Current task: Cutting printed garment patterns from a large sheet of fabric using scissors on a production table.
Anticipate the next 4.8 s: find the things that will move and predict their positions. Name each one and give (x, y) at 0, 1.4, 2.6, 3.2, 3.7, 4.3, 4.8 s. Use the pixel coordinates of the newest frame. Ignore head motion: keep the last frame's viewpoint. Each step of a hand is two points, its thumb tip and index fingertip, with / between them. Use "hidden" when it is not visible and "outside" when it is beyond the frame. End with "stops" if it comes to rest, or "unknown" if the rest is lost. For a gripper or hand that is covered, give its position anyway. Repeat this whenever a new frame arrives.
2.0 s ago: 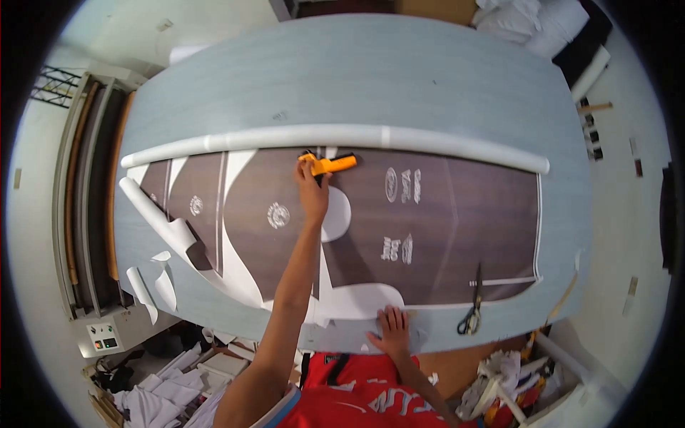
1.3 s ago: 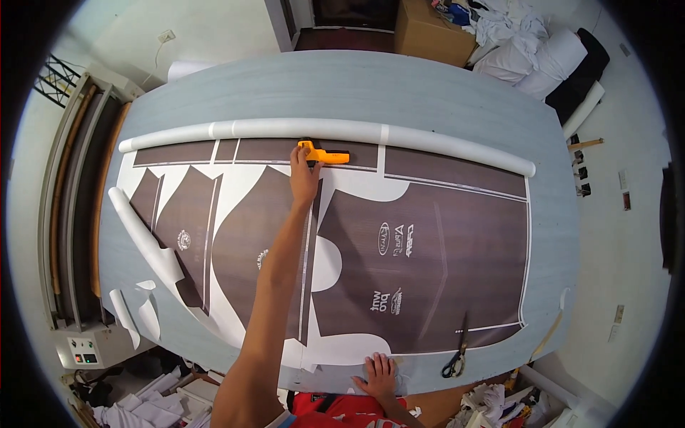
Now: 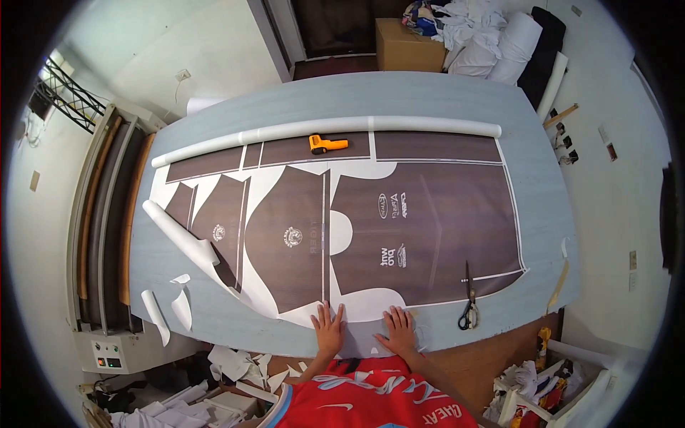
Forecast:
black-handled scissors: (470, 302) (477, 295) (582, 287) (538, 313) (524, 311) stops
large printed garment pattern sheet: (342, 219) (370, 228) (370, 228) (410, 226) (436, 230) (438, 234) (442, 233)
left hand: (343, 323)/(340, 305) (349, 335)/(345, 318) (540, 338)/(538, 327) (506, 272)/(501, 281) (514, 280)/(509, 283) (509, 263)/(505, 271) (512, 282)/(510, 284)
right hand: (376, 335)/(386, 313) (451, 308)/(463, 307) (565, 297)/(562, 296) (531, 326)/(527, 331) (517, 324)/(515, 329) stops

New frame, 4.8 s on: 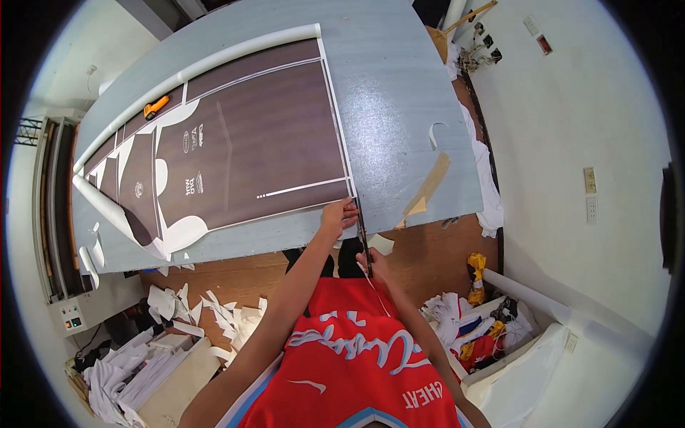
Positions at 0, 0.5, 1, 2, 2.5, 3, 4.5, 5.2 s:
black-handled scissors: (363, 233) (362, 231) (361, 227) (357, 217) (356, 211) (356, 204) (347, 175) (342, 139)
left hand: (349, 198)/(350, 201) (351, 201)/(351, 207) (352, 202)/(350, 208) (350, 204)/(349, 213) (350, 209)/(350, 215) (350, 213)/(349, 215) (347, 221)/(346, 226) (348, 224)/(347, 228)
right hand: (356, 254)/(362, 258) (352, 246)/(362, 252) (353, 250)/(361, 256) (351, 237)/(358, 244) (351, 230)/(357, 239) (348, 221)/(354, 230) (340, 191)/(351, 202) (332, 151)/(343, 166)

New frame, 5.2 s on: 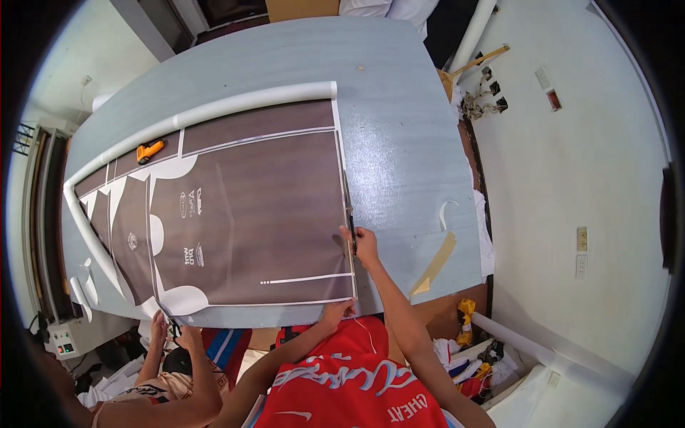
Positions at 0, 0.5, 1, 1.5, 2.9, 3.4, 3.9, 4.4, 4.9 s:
black-handled scissors: (351, 215) (348, 209) (349, 207) (347, 197) (353, 169) (376, 248) (411, 285) (454, 279) (454, 204)
thin white trimmed strip: hidden hidden hidden (348, 270) (355, 230) (353, 221) (354, 225) (347, 215) (347, 215)
left hand: (353, 298)/(352, 301) (353, 298)/(352, 303) (353, 299)/(352, 304) (352, 300)/(351, 300) (354, 307)/(356, 304) (356, 291)/(360, 300) (372, 282)/(377, 287) (389, 253)/(367, 234) (393, 230)/(372, 225)
right hand: (341, 229)/(350, 243) (339, 223)/(350, 235) (338, 221)/(350, 234) (337, 212)/(349, 225) (338, 176)/(350, 188) (375, 265)/(382, 276) (408, 302)/(413, 310) (455, 297)/(459, 299) (467, 221)/(471, 221)

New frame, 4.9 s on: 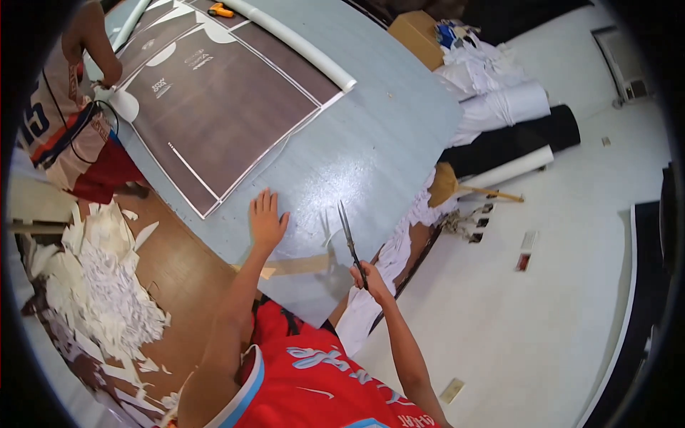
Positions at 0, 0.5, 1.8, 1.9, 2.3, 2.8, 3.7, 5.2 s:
black-handled scissors: (351, 246) (353, 164) (334, 136) (333, 136) (333, 137) (333, 137) (327, 130) (299, 103)
left hand: (285, 214)/(273, 191) (318, 160)/(303, 136) (311, 151)/(291, 137) (311, 151)/(291, 137) (319, 138)/(304, 121) stops
right hand: (349, 270)/(354, 275) (356, 178)/(365, 187) (340, 152)/(351, 155) (340, 151)/(351, 154) (341, 153)/(352, 156) (341, 154)/(352, 157) (335, 147)/(345, 149) (305, 115)/(316, 121)

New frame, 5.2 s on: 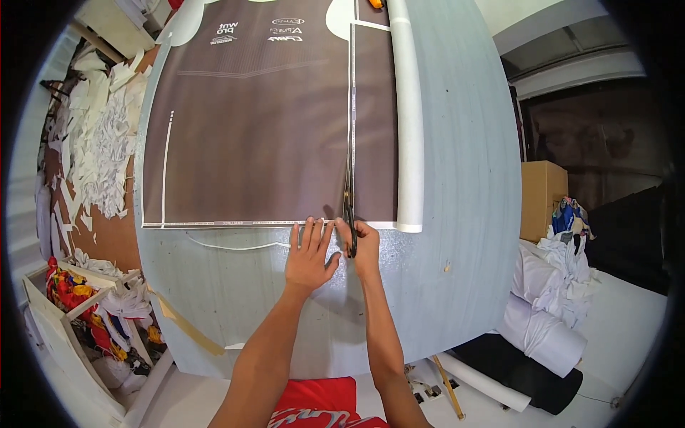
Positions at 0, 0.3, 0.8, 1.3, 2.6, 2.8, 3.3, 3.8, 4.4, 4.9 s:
black-handled scissors: (349, 199) (349, 183) (348, 154) (351, 128) (357, 70) (359, 66) (356, 59) (343, 39) (342, 21) (380, 163)
right hand: (338, 221)/(345, 237) (339, 200)/(348, 221) (338, 168)/(348, 188) (338, 138)/(347, 157) (347, 73)/(358, 91) (352, 73)/(367, 89) (350, 64)/(364, 80) (331, 41)/(342, 57) (328, 16)/(339, 30) (387, 192)/(375, 203)

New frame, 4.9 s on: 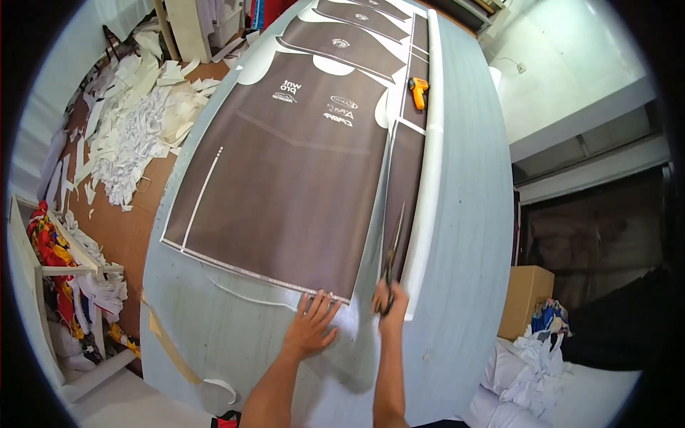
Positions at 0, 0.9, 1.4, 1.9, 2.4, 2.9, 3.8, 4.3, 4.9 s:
black-handled scissors: (392, 257) (202, 362) (153, 298) (182, 147) (212, 109) (226, 112) (261, 87) (257, 81) (245, 84)
large printed garment pattern sheet: (316, 134) (316, 134) (316, 134) (316, 134) (323, 105) (330, 111) (333, 103) (330, 98) (330, 92)
left hand: (336, 330)/(338, 303) (101, 319)/(99, 312) (123, 242)/(124, 247) (228, 79)/(225, 89) (244, 103)/(238, 106) (240, 108)/(236, 113) (238, 107)/(235, 113) (235, 103)/(233, 106) (262, 65)/(254, 71)
right hand: (392, 282)/(379, 290) (190, 373)/(194, 384) (132, 305)/(144, 316) (168, 152)/(163, 166) (199, 104)/(192, 117) (207, 114)/(200, 127) (248, 93)/(247, 106) (243, 84)/(241, 97) (225, 82)/(220, 98)

